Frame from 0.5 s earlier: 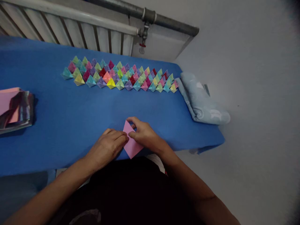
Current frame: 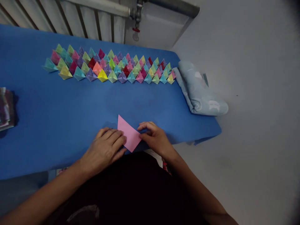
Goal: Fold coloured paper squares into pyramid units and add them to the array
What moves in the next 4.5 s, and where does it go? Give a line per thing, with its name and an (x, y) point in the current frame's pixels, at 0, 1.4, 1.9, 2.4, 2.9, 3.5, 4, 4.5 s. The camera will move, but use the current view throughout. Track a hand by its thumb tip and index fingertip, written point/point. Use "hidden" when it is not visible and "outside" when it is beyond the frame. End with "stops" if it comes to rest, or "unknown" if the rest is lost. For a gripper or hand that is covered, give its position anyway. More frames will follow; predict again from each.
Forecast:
pink folded paper: (128, 134) (126, 129) (126, 129) (125, 129) (125, 131) (128, 95) (120, 80) (125, 84)
left hand: (124, 145)/(126, 139) (123, 135)/(121, 137) (123, 134)/(120, 134) (112, 142)/(127, 138) (106, 147)/(119, 139) (123, 96)/(120, 99) (116, 79)/(114, 85) (119, 83)/(118, 90)
right hand: (141, 135)/(137, 132) (141, 133)/(141, 137) (142, 134)/(142, 136) (140, 145)/(134, 135) (129, 131)/(125, 117) (130, 94)/(130, 89) (134, 75)/(133, 78) (128, 71)/(126, 75)

